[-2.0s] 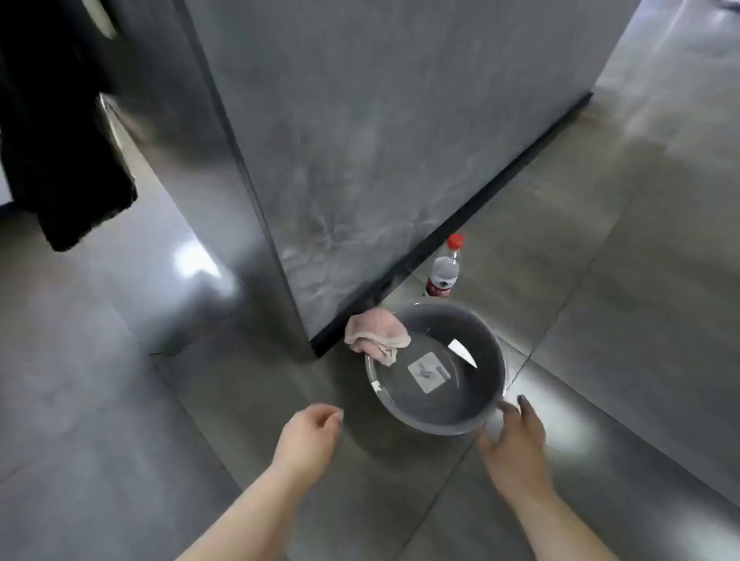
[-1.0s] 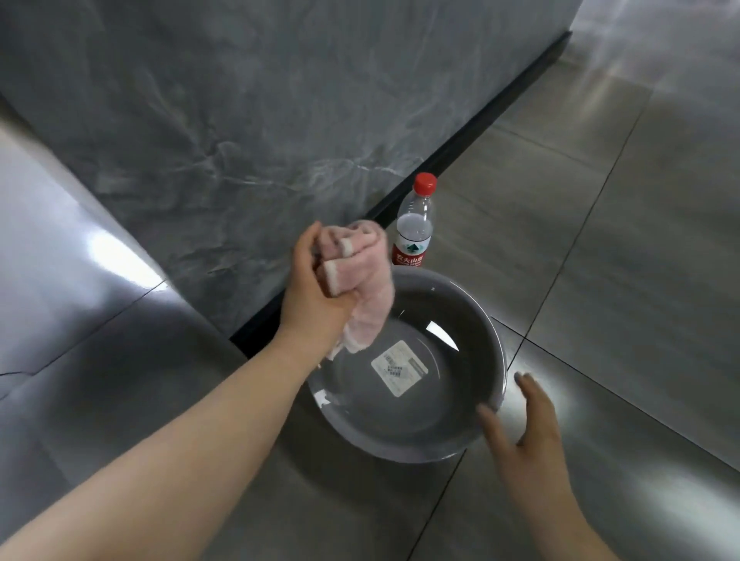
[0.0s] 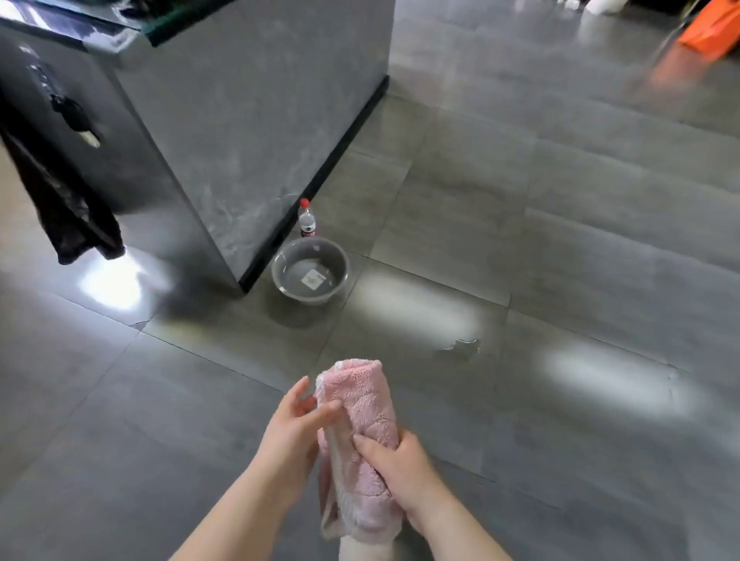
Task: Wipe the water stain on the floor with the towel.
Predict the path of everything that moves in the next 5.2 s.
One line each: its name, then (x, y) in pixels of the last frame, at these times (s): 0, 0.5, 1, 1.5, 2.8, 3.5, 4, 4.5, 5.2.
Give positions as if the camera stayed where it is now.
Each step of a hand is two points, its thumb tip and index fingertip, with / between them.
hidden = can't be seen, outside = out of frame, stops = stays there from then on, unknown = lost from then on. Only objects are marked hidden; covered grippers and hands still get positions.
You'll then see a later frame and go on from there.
pink towel with white trim: (360, 445) outside outside outside (560, 516) (602, 547) outside outside outside
left hand: (351, 406)/(339, 379) outside outside outside outside outside/(441, 555) outside outside outside
right hand: (342, 443)/(347, 427) outside outside outside (553, 523)/(550, 501) (583, 550)/(596, 533) outside outside outside

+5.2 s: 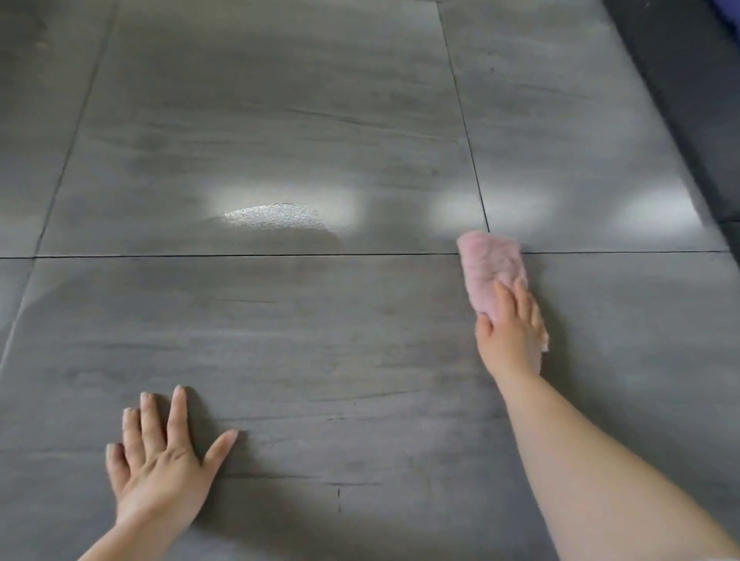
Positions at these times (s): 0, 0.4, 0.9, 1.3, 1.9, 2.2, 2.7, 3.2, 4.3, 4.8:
pink towel with white trim: (499, 285) (311, 401) (333, 474) (556, 438) (448, 340) (156, 451) (33, 440) (252, 204) (68, 497) (325, 308)
left hand: (232, 417)/(173, 376) (211, 440)/(164, 390) (199, 475)/(156, 423) (168, 505)/(136, 446) (5, 545)/outside outside outside outside outside outside
right hand: (485, 313)/(497, 283) (346, 446)/(322, 404) (330, 555)/(333, 483) (497, 468)/(541, 441) (394, 372)/(430, 341) (179, 544)/(167, 464) (71, 550)/(33, 471) (224, 240)/(267, 204) outside/(85, 508) (286, 360)/(315, 325)

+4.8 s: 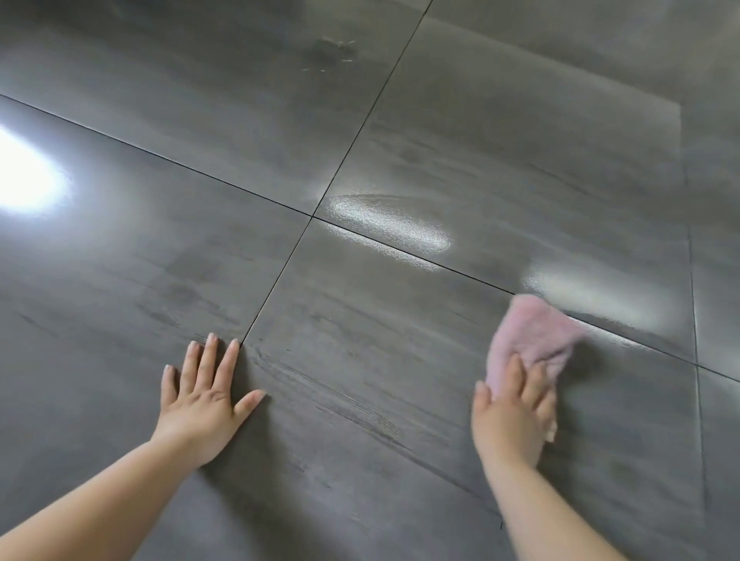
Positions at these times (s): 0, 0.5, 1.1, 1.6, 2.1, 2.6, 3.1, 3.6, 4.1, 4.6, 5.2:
pink towel with white trim: (530, 353) (564, 349) (529, 359) (327, 370) hidden hidden outside (313, 56) (381, 20) (340, 3) (248, 9)
left hand: (259, 375)/(228, 326) (269, 377)/(229, 327) (240, 405)/(226, 324) (248, 375)/(223, 322) unknown
right hand: (479, 383)/(505, 363) (523, 370)/(555, 353) (527, 437)/(526, 383) (373, 397)/(351, 371) unknown

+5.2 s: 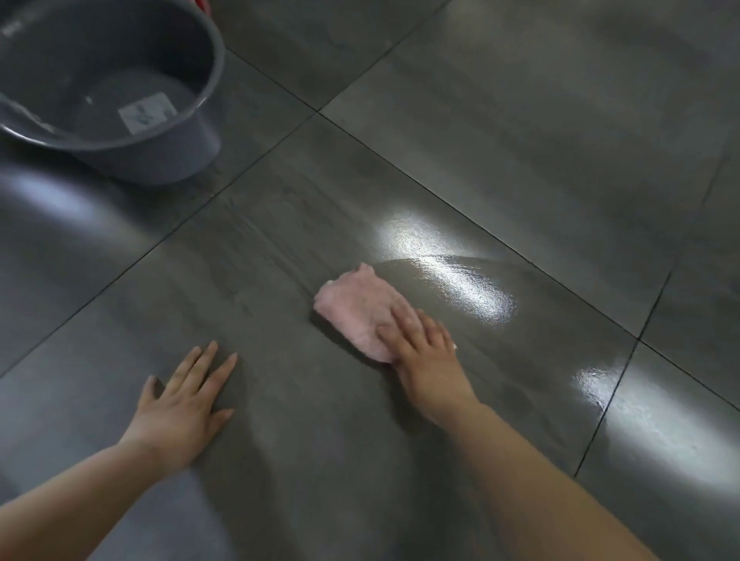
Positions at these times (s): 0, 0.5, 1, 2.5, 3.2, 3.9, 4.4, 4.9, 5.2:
pink towel with white trim: (370, 315) (404, 402) (579, 393) (410, 410) (468, 349) (430, 320) (610, 397) hidden hidden
left hand: (237, 397)/(226, 341) (254, 389)/(235, 333) (237, 377)/(222, 326) (238, 388)/(220, 351) (347, 357)/(348, 317) (336, 357)/(334, 305) (273, 368)/(276, 344) unknown
right hand: (402, 371)/(384, 340) (404, 479)/(396, 417) (518, 428)/(547, 393) (414, 456)/(403, 423) (449, 409)/(455, 368) (412, 380)/(421, 347) (596, 432)/(608, 419) unknown

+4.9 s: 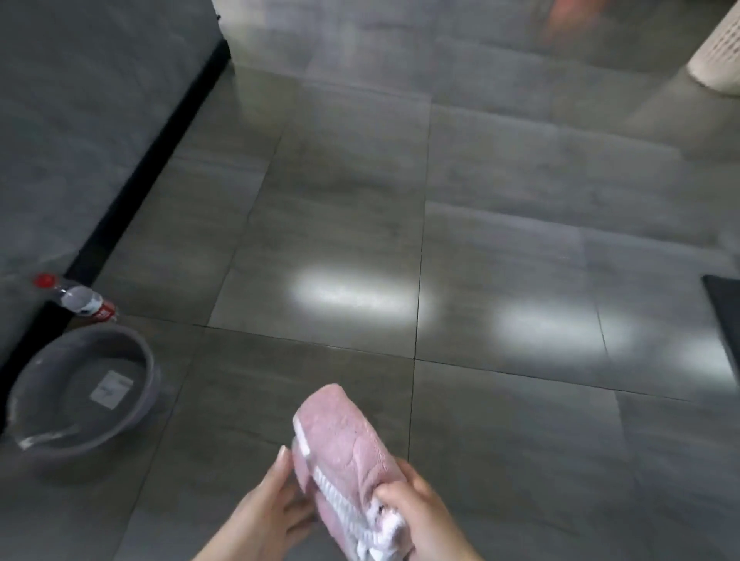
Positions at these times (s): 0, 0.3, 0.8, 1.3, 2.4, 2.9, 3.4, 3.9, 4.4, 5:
pink towel with white trim: (349, 477) (465, 487) outside (613, 222) (582, 251) (548, 240) (504, 242) (560, 251) (553, 237) (534, 237)
left hand: (302, 439)/(322, 447) (484, 504)/(443, 427) outside/(724, 257) (582, 222)/(575, 213) (489, 251)/(472, 236) (499, 246)/(472, 233) (500, 251)/(473, 233) (478, 260)/(455, 253) (458, 257)/(440, 250) (458, 260)/(440, 252)
right hand: (375, 511)/(359, 493) outside/(427, 482) outside (608, 221)/(617, 210) (576, 249)/(583, 242) (545, 240)/(537, 233) (501, 247)/(491, 241) (547, 251)/(557, 245) (545, 237)/(552, 234) (528, 242)/(528, 229)

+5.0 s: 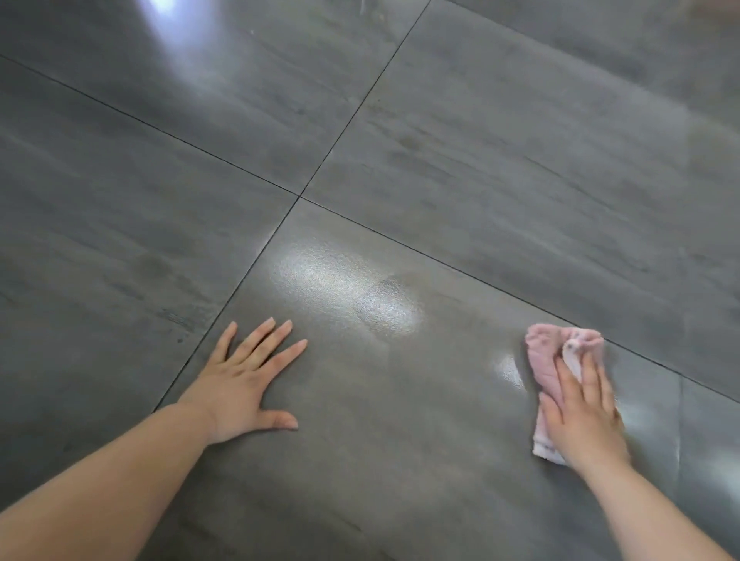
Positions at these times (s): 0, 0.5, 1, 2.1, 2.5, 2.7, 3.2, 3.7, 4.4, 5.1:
pink towel with white trim: (564, 384) (476, 466) (527, 421) (342, 364) (577, 431) hidden hidden outside (385, 10) outside
left hand: (304, 402)/(294, 345) (304, 417)/(294, 325) (263, 408)/(233, 311) (264, 399)/(204, 313) unknown
right hand: (542, 390)/(556, 351) (469, 501)/(462, 454) (497, 462)/(492, 409) (349, 382)/(322, 378) (632, 427)/(496, 283) unknown

